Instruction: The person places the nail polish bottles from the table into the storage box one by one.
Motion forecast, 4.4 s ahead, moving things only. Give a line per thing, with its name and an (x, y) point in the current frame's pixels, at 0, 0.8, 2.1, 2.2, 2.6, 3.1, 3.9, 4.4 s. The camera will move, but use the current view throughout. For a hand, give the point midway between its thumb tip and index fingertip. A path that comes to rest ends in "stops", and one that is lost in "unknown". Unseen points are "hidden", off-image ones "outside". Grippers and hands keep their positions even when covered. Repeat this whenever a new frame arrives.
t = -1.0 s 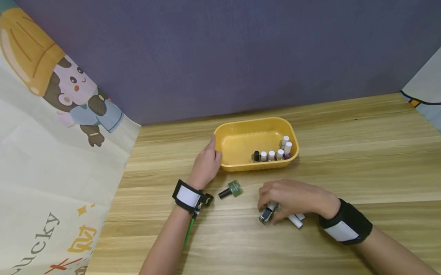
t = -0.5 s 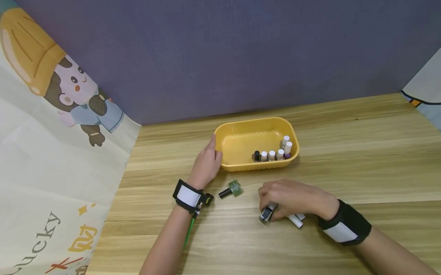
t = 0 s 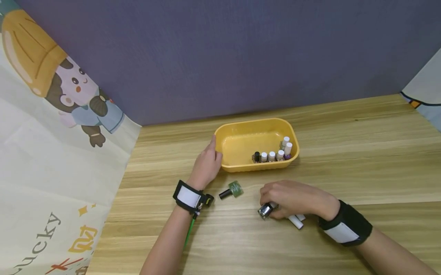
black nail polish bottle with white cap: (266, 210) (262, 203) (264, 194) (264, 194) (265, 194) (263, 191) (261, 181) (259, 175)
right hand: (271, 217) (268, 208) (265, 196) (265, 197) (267, 195) (267, 193) (268, 183) (266, 178)

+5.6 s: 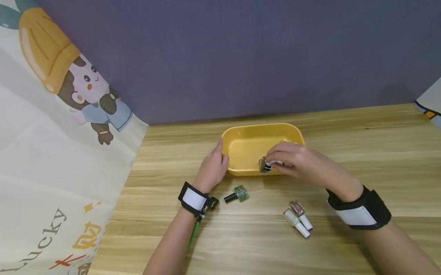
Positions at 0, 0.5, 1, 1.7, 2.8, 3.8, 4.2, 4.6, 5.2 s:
black nail polish bottle with white cap: (265, 165) (272, 155) (277, 150) (283, 150) stops
right hand: (271, 168) (278, 157) (285, 152) (288, 149) (289, 149) (288, 151) (286, 150) (282, 150) (264, 160)

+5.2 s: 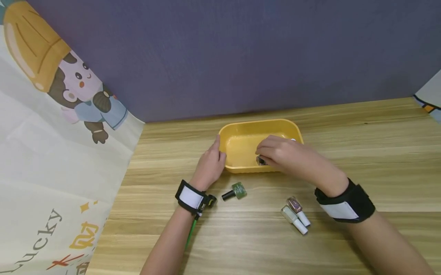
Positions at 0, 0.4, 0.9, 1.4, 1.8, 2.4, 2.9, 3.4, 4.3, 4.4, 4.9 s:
green nail polish bottle with black cap: (236, 192) (236, 192) (236, 192) (236, 192) (228, 196) (233, 202) (233, 202) (234, 205) (237, 198) (237, 196) (244, 184)
right hand: (261, 158) (247, 168) (234, 182) (232, 189) (234, 193) (235, 198) (233, 199) (235, 203) (242, 201) (243, 199) (248, 188)

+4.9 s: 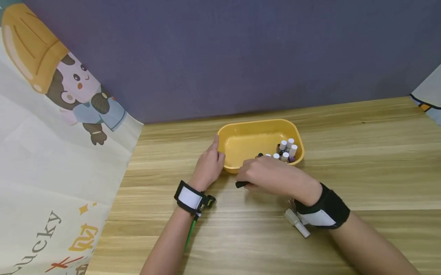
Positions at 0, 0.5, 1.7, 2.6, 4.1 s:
green nail polish bottle with black cap: (243, 184) (250, 175) (265, 153) (274, 143) (273, 144)
right hand: (247, 188) (252, 181) (268, 160) (274, 147) (276, 148)

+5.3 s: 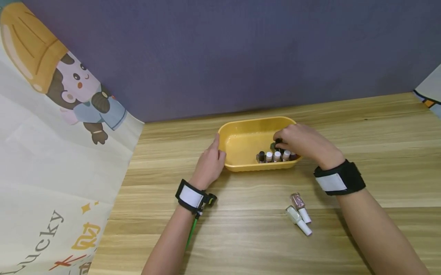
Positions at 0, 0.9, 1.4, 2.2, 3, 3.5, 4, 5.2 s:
pink glitter nail polish bottle with white cap: (300, 205) (300, 205) (300, 205) (300, 205) (300, 205) (299, 206) (294, 200) (289, 192)
right hand: (281, 148) (287, 148) (294, 153) unknown

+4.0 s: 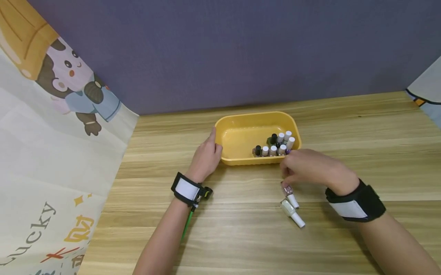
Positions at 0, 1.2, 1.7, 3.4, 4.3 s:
pink glitter nail polish bottle with white cap: (289, 194) (284, 186) (285, 184) hidden (272, 163)
right hand: (289, 187) (302, 190) (303, 187) unknown

